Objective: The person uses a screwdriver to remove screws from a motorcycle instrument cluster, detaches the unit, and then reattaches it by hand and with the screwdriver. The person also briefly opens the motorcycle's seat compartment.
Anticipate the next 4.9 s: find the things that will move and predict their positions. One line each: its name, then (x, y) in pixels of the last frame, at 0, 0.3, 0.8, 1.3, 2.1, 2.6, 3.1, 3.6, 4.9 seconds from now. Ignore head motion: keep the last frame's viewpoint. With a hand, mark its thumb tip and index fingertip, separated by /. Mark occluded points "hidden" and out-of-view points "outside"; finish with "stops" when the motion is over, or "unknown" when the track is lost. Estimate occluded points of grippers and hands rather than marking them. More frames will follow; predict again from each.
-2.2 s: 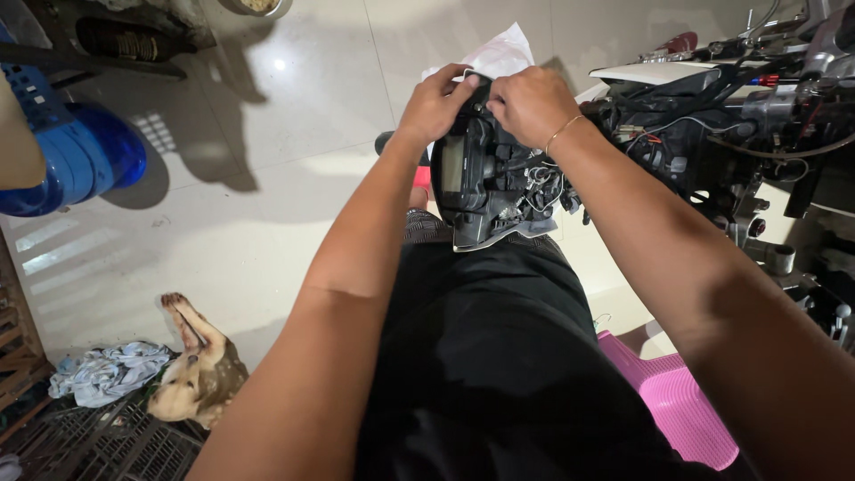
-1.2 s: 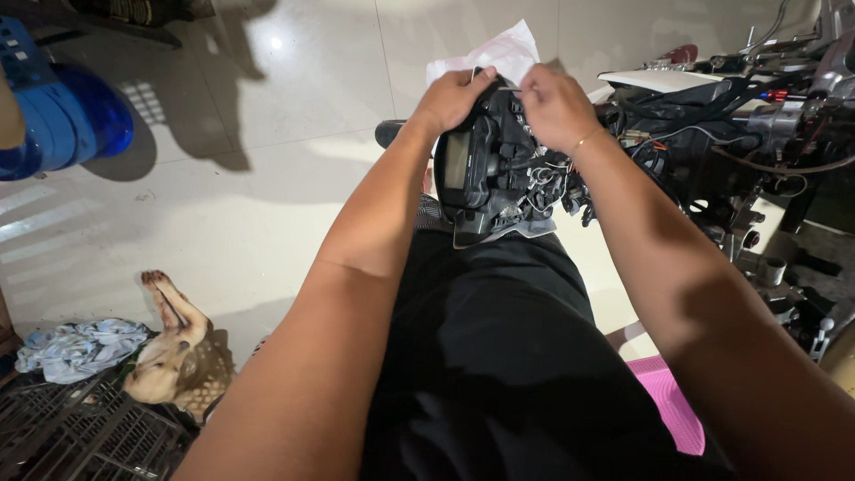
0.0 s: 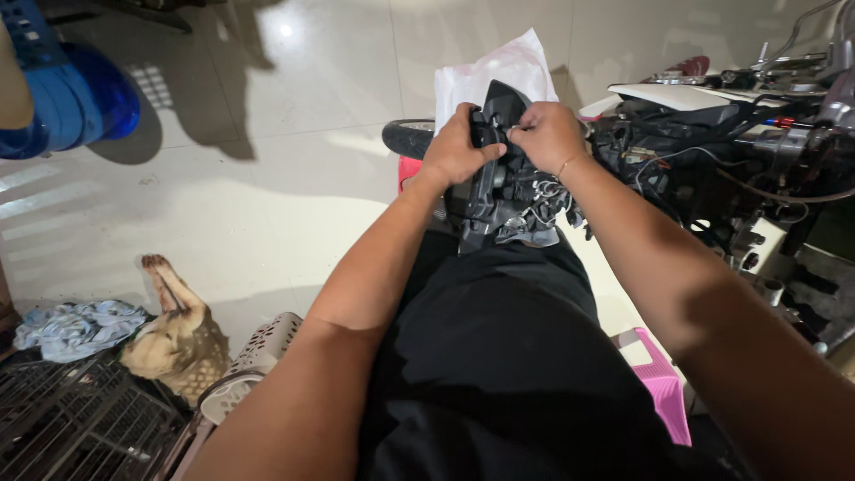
black motorcycle instrument cluster: (474, 163) (472, 166) (469, 166) (471, 167) (469, 165) (471, 170) (472, 174) (472, 175) (475, 180)
small metal screwdriver: (509, 128) (522, 124) (503, 126) (503, 124) (494, 116) hidden hidden hidden hidden
left hand: (502, 152)/(473, 111) (499, 153)/(472, 112) (500, 154)/(472, 111) (500, 153)/(472, 110) (500, 154)/(473, 114) (500, 154)/(474, 120) (505, 155)/(464, 114) (506, 159)/(466, 118) (497, 132)/(473, 107)
right hand: (509, 136)/(522, 129) (522, 131)/(531, 115) (512, 127)/(518, 121) (511, 126)/(520, 120) (501, 119)/(509, 113) (502, 116)/(511, 108) (512, 122)/(511, 114) (510, 120)/(511, 121) (476, 88)/(505, 118)

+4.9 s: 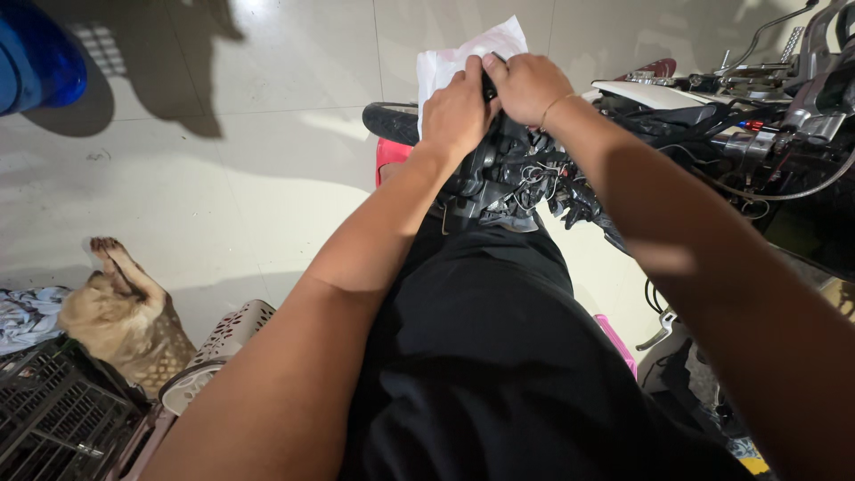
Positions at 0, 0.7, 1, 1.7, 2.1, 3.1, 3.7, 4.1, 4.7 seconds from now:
small metal screwdriver: hidden hidden hidden hidden hidden (517, 71) (523, 82) (517, 110) (506, 122)
left hand: (497, 103)/(474, 73) (491, 93)/(491, 89) (490, 93)/(491, 88) (494, 96)/(491, 84) (493, 97)/(491, 87) (494, 100)/(491, 89) (504, 72)/(482, 69) (504, 77)/(481, 79) (503, 74)/(478, 80)
right hand: (481, 51)/(506, 88) (505, 88)/(517, 84) (498, 80)/(512, 91) (504, 71)/(522, 82) (509, 92)/(516, 82) (504, 86)/(504, 82) (517, 93)/(516, 93) (527, 104)/(517, 96) (511, 137)/(511, 108)

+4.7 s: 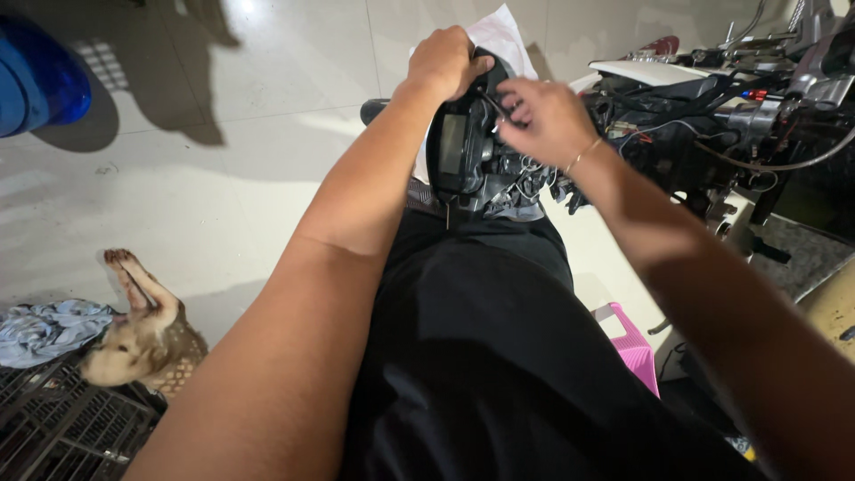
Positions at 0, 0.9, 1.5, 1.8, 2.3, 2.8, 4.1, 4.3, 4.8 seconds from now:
small metal screwdriver: (498, 110) hidden hidden (489, 100) hidden hidden (499, 100) (500, 97) (503, 87)
right hand: (504, 125)/(502, 95) (497, 80)/(507, 103) (501, 89)/(518, 84) (489, 98)/(495, 115) (497, 84)/(516, 92) (506, 70)/(505, 67) (505, 83)/(499, 89) (494, 91)/(497, 84) (509, 69)/(507, 88)

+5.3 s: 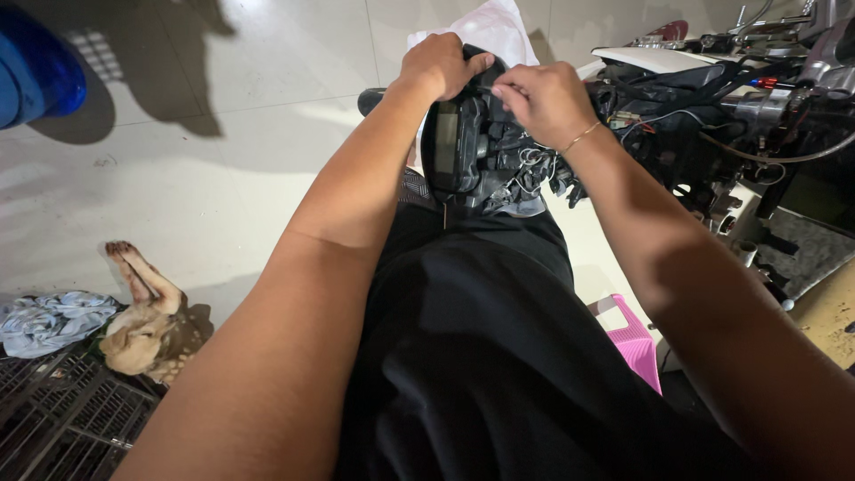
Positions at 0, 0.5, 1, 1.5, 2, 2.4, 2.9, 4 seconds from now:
small metal screwdriver: (492, 90) (491, 87) (490, 84) (492, 72) (485, 80) hidden hidden hidden
right hand: (498, 86)/(498, 86) (482, 89)/(480, 75) (498, 68)/(505, 86) (493, 78)/(497, 74) (489, 75)/(509, 81) (480, 83)/(496, 96) (483, 84)/(502, 85) (474, 66)/(479, 71)

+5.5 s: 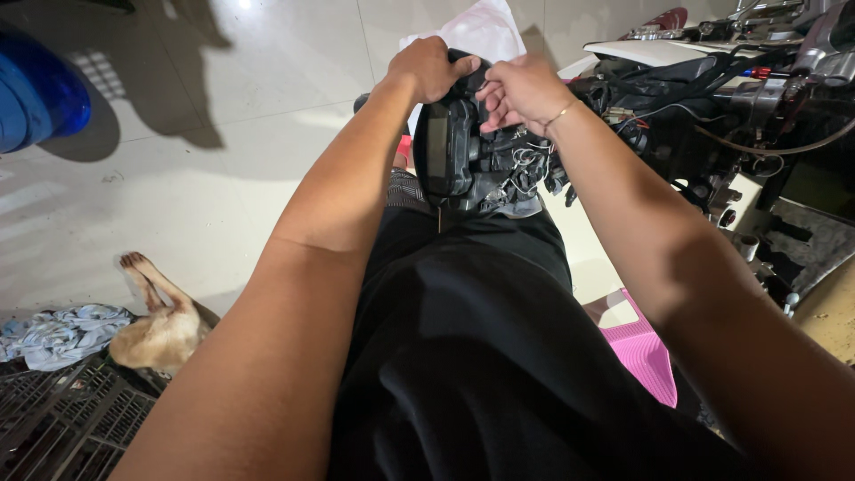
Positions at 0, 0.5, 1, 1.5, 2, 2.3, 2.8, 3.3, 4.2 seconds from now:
small metal screwdriver: (484, 87) (480, 96) (477, 105) (495, 107) (504, 76) (490, 74) (481, 77) (477, 79) hidden
left hand: (477, 61)/(439, 76) (478, 64)/(438, 78) (481, 69)/(442, 77) (479, 67)/(441, 80) (451, 85)/(453, 70) (476, 105)/(448, 61) (474, 91)/(448, 64) (468, 82)/(446, 67) (479, 123)/(449, 64)
right hand: (485, 71)/(483, 94) (484, 97)/(493, 91) (487, 113)/(486, 128) (485, 113)/(492, 103) (508, 78)/(503, 73) (505, 86)/(501, 69) (488, 86)/(492, 87) stops

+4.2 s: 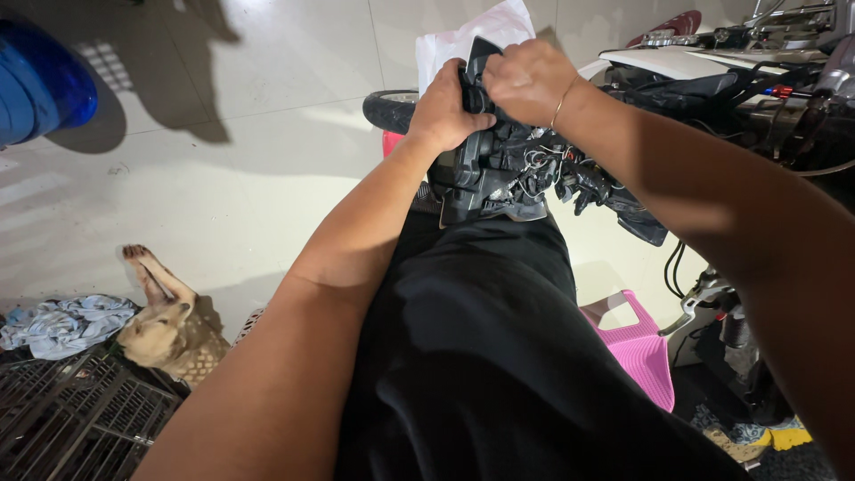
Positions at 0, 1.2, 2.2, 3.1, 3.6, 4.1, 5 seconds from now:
black motorcycle instrument cluster: (461, 139) (458, 123) (469, 80) (469, 83) (468, 80) (470, 83) (474, 74)
small metal screwdriver: hidden (487, 75) (546, 171) (510, 154) (528, 141) (517, 145) (528, 136)
left hand: (491, 124)/(460, 63) (481, 130)/(435, 62) (491, 107)/(442, 63) (486, 109)/(443, 62) (479, 111)/(443, 69) (492, 117)/(451, 68) (490, 146)/(443, 104)
right hand: (500, 84)/(507, 83) (490, 78)/(500, 81) (548, 178)/(552, 175) (520, 150)/(523, 162) (530, 148)/(531, 157) (521, 148)/(523, 156) (530, 145)/(529, 152)

